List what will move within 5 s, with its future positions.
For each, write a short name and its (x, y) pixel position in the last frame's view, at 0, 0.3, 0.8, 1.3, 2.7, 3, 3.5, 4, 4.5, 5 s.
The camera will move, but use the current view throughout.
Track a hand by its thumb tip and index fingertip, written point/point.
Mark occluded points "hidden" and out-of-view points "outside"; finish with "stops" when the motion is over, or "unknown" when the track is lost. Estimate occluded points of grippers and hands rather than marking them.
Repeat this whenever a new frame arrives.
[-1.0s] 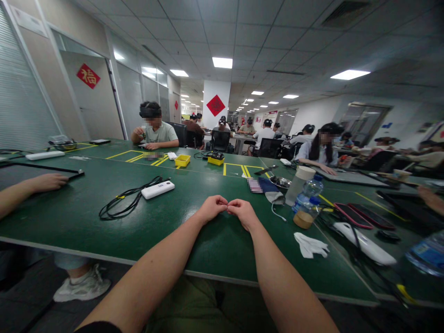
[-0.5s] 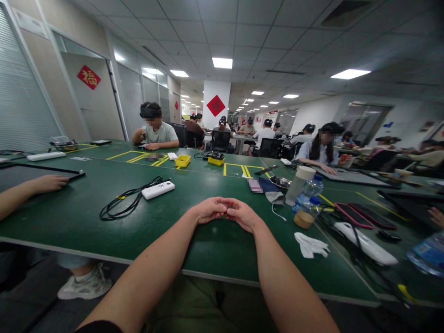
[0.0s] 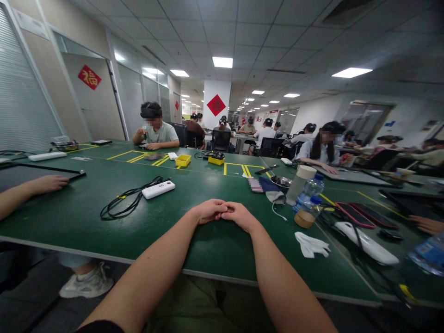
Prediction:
small red plastic part: hidden hidden hidden (220, 202) (155, 206) (164, 207) (224, 213) (228, 212) (227, 210) (225, 205)
small silver metal part: hidden hidden hidden hidden (231, 215) (231, 215) (231, 215) (234, 216) (231, 211) (227, 206)
left hand: (228, 211)/(229, 210) (229, 209)/(228, 208) (229, 208)/(228, 209) (218, 196)/(219, 197) (151, 193)/(157, 195) (161, 187)/(172, 191) (219, 192)/(226, 194) (227, 216)/(227, 216) (225, 212)/(226, 211) (225, 206)/(225, 203)
right hand: (223, 217)/(219, 211) (224, 212)/(223, 205) (226, 212)/(223, 205) (226, 209)/(226, 196) (225, 209)/(223, 203) (225, 209)/(223, 203) (232, 208)/(229, 206) (236, 212)/(233, 213) (230, 214)/(228, 212) (230, 207)/(228, 205)

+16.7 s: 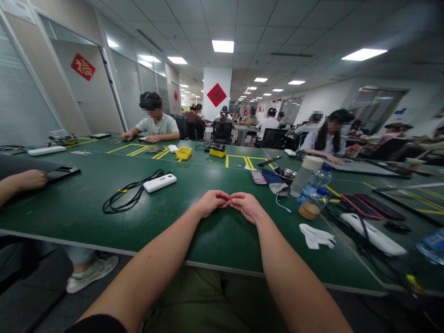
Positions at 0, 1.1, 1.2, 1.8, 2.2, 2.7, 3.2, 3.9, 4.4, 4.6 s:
left hand: (227, 204)/(230, 199) (223, 191)/(228, 197) (227, 196)/(229, 198) (227, 203)/(230, 199) (226, 199)/(229, 198) (225, 197)/(227, 197) (227, 202)/(229, 199) stops
right hand: (231, 201)/(232, 198) (238, 189)/(232, 197) (235, 192)/(233, 198) (230, 202)/(233, 199) stops

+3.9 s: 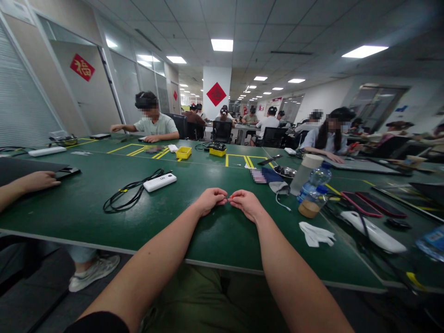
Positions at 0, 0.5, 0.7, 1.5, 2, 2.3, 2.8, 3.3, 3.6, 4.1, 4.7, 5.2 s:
right hand: (231, 200)/(234, 196) (231, 199)/(233, 195) (231, 199)/(231, 194) (231, 198)/(232, 195) (231, 199)/(231, 196) (231, 198)/(231, 195) (231, 198)/(231, 196) (232, 198)/(232, 196) (232, 198)/(232, 195) (230, 198)/(231, 197) (228, 203)/(230, 199) (227, 205)/(222, 196)

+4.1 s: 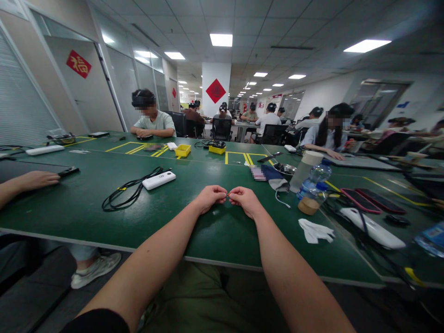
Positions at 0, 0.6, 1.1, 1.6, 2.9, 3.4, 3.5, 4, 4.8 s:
left hand: (228, 196)/(227, 194) (228, 195)/(227, 192) (226, 188)/(228, 194) (229, 198)/(229, 198) (219, 195)/(217, 195) (164, 192)/(166, 192) (159, 192)/(160, 192) (181, 176)/(192, 183) (224, 202)/(226, 201)
right hand: (229, 196)/(231, 194) (227, 200)/(230, 196) (226, 202)/(222, 193) (226, 199)/(224, 191) (227, 199)/(224, 191) (227, 200)/(224, 194) (227, 200)/(223, 195) (227, 199)/(224, 195) (230, 202)/(226, 198)

